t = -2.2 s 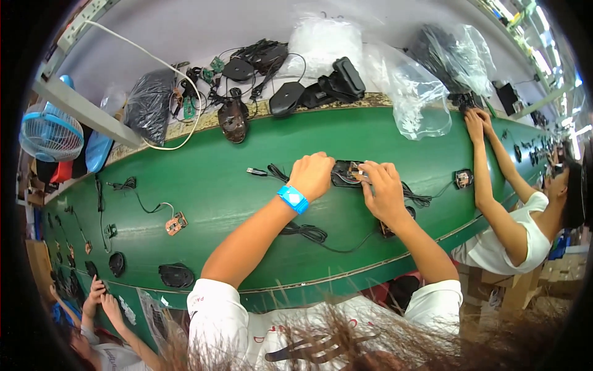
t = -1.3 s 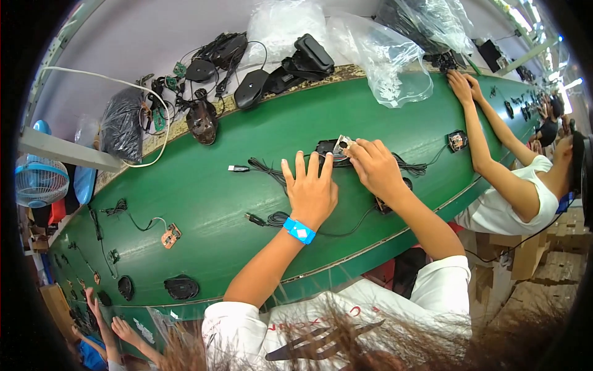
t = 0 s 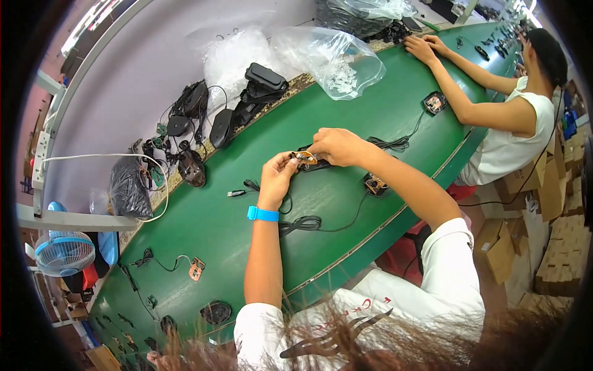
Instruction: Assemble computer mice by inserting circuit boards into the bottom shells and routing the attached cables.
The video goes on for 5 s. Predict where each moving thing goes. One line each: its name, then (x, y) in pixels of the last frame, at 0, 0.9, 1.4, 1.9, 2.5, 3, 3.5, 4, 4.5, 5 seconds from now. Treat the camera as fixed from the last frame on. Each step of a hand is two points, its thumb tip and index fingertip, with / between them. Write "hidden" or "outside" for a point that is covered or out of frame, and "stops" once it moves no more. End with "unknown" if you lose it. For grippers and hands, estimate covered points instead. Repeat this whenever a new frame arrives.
orange circuit board with cable: (305, 158) (318, 152) (319, 147) (321, 145) (324, 139) (345, 130) (345, 134) (352, 134) (352, 132) (345, 139)
left hand: (296, 160)/(299, 155) (306, 154)/(308, 149) (308, 150)/(310, 145) (309, 149)/(311, 145) (317, 140)/(315, 135) (344, 168)/(333, 148) (343, 167)/(329, 145) (345, 166)/(335, 144) (348, 165)/(345, 146) (349, 163)/(346, 146)
right hand: (319, 157)/(311, 154) (328, 143)/(332, 140) (333, 143)/(330, 139) (338, 142)/(335, 137) (334, 140)/(329, 132) (353, 140)/(351, 130) (353, 144)/(352, 134) (359, 140)/(358, 131) (359, 139)/(359, 129) (358, 144)/(355, 138)

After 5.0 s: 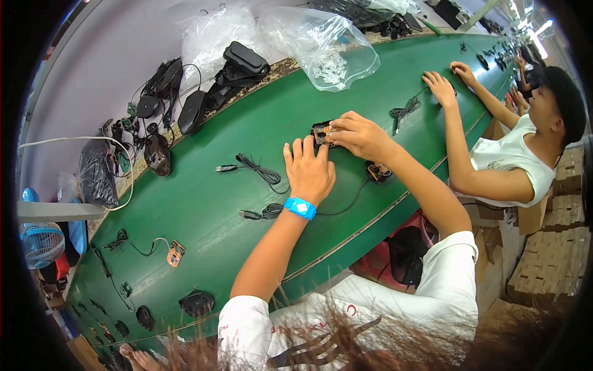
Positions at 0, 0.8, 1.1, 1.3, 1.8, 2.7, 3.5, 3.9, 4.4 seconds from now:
black mouse bottom shell: (326, 135) (331, 133) (334, 132) (337, 131) (346, 130) (351, 126) (355, 123) (357, 124) (363, 119)
orange circuit board with cable: (323, 134) (329, 134) (335, 131) (340, 131) (348, 127) (350, 124) (354, 122) (356, 123) (361, 119)
left hand: (325, 161)/(323, 142) (316, 167)/(324, 145) (322, 154)/(325, 138) (329, 140)/(330, 127) (333, 137)/(331, 128) (337, 134)/(337, 126) (338, 131)/(339, 123) (340, 130)/(341, 123) (345, 126)/(343, 122)
right hand: (337, 141)/(335, 134) (349, 141)/(335, 137) (352, 143)/(337, 135) (351, 144)/(336, 135) (364, 146)/(355, 130) (366, 143)/(357, 131) (364, 138)/(355, 124) (367, 130)/(358, 121) (373, 140)/(361, 129)

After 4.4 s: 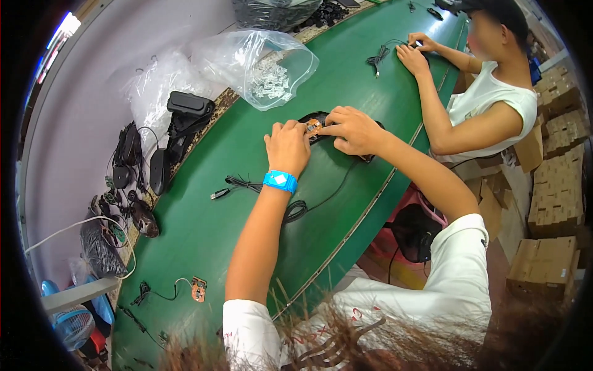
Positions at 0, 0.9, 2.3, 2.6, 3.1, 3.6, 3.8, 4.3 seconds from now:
black mouse bottom shell: (316, 126) (320, 122) (313, 103) (318, 95) (369, 68) (365, 71) stops
orange circuit board with cable: (313, 127) (315, 124) (313, 110) (316, 103) (340, 87) (365, 71) stops
black mouse bottom shell: (218, 339) (218, 339) (218, 339) (218, 339) (218, 339) (218, 339) (222, 343) (212, 313)
left hand: (305, 136)/(303, 132) (309, 134)/(304, 124) (316, 140)/(308, 114) (317, 138)/(310, 110) (261, 203)/(251, 176) (244, 299)/(226, 290) (250, 319)/(223, 310) (253, 280)/(225, 268)
right hand: (337, 140)/(322, 134) (334, 133)/(325, 130) (341, 135)/(333, 126) (325, 143)/(319, 119) (356, 88)/(349, 75) (332, 119)/(320, 107) (260, 252)/(239, 247) (229, 200)/(222, 193)

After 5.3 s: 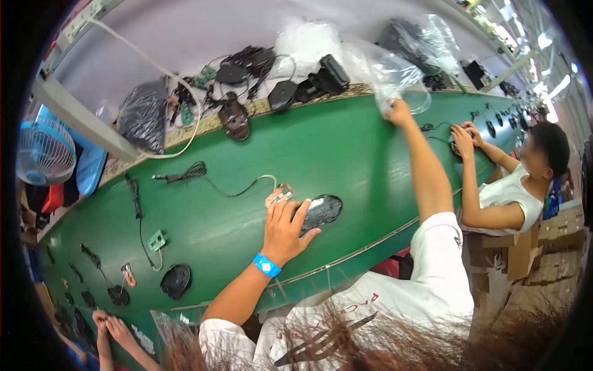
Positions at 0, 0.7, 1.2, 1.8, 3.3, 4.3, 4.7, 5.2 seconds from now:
black mouse bottom shell: (319, 212) (318, 212) (313, 213) (314, 215) (352, 219) stops
orange circuit board with cable: (280, 195) (280, 195) (280, 195) (280, 195) (300, 198) (352, 191) (352, 206) (352, 206)
small clear plastic lens: hidden hidden (316, 211) (318, 213) (342, 212) (342, 212) hidden hidden
left hand: (316, 232)/(309, 202) (315, 231)/(307, 200) (315, 229)/(308, 198) (320, 228)/(315, 199) (274, 187)/(276, 180) (298, 214)/(300, 206) (305, 214)/(306, 211) (307, 213)/(310, 211)
right hand: (382, 108)/(386, 103) (354, 159)/(350, 152) (328, 214)/(322, 208) (333, 214)/(330, 208) (325, 186)/(330, 178) (350, 196)/(351, 188) (354, 212)/(354, 205) (355, 212)/(355, 206)

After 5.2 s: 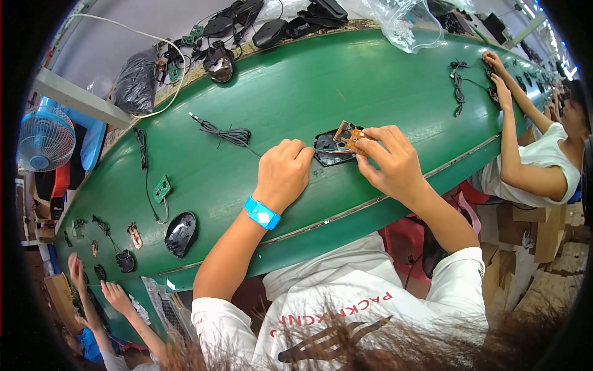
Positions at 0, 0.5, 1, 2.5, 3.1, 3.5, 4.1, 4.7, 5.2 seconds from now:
black mouse bottom shell: (338, 147) (338, 147) (338, 147) (338, 147) (338, 147) (371, 129) (387, 132) (384, 119) (380, 118)
orange circuit board with cable: (350, 136) (353, 145) (362, 128) (356, 135) (358, 136) (358, 139) (368, 140) (371, 136) (372, 136)
left hand: (306, 158)/(310, 155) (307, 158)/(311, 155) (313, 163)/(321, 148) (343, 172)/(349, 149) (336, 177)/(349, 152) (329, 180)/(351, 155) (347, 161)/(364, 148) (344, 166)/(365, 152) unknown
right hand: (364, 154)/(362, 145) (363, 166)/(360, 155) (372, 143)/(370, 133) (375, 142)/(360, 139) (383, 145)/(363, 142) (382, 151)/(362, 146) (386, 154)/(373, 144) (395, 154)/(385, 142) (395, 155)/(384, 142)

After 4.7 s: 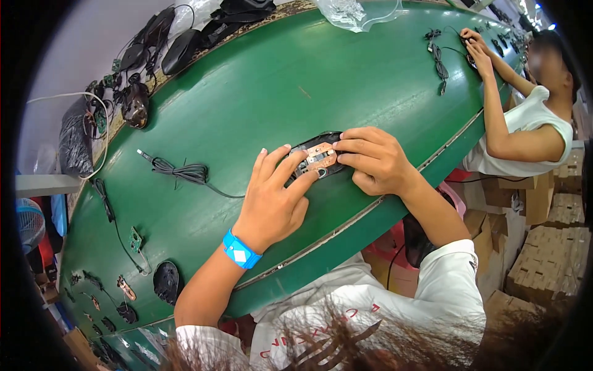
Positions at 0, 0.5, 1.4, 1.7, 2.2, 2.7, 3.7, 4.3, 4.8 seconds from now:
black mouse bottom shell: (320, 157) (319, 151) (332, 150) (332, 148) (345, 133) (338, 129) (335, 137) stops
orange circuit board with cable: (318, 158) (320, 156) (329, 155) (332, 152) (335, 135) (331, 129) (331, 139) stops
right hand: (354, 166)/(339, 156) (355, 168)/(337, 157) (359, 177)/(343, 166) (358, 176)/(342, 165) (372, 137)/(368, 128) (372, 129)/(370, 124) (363, 16)/(363, 11) (374, 3)/outside (234, 186)/(221, 183)

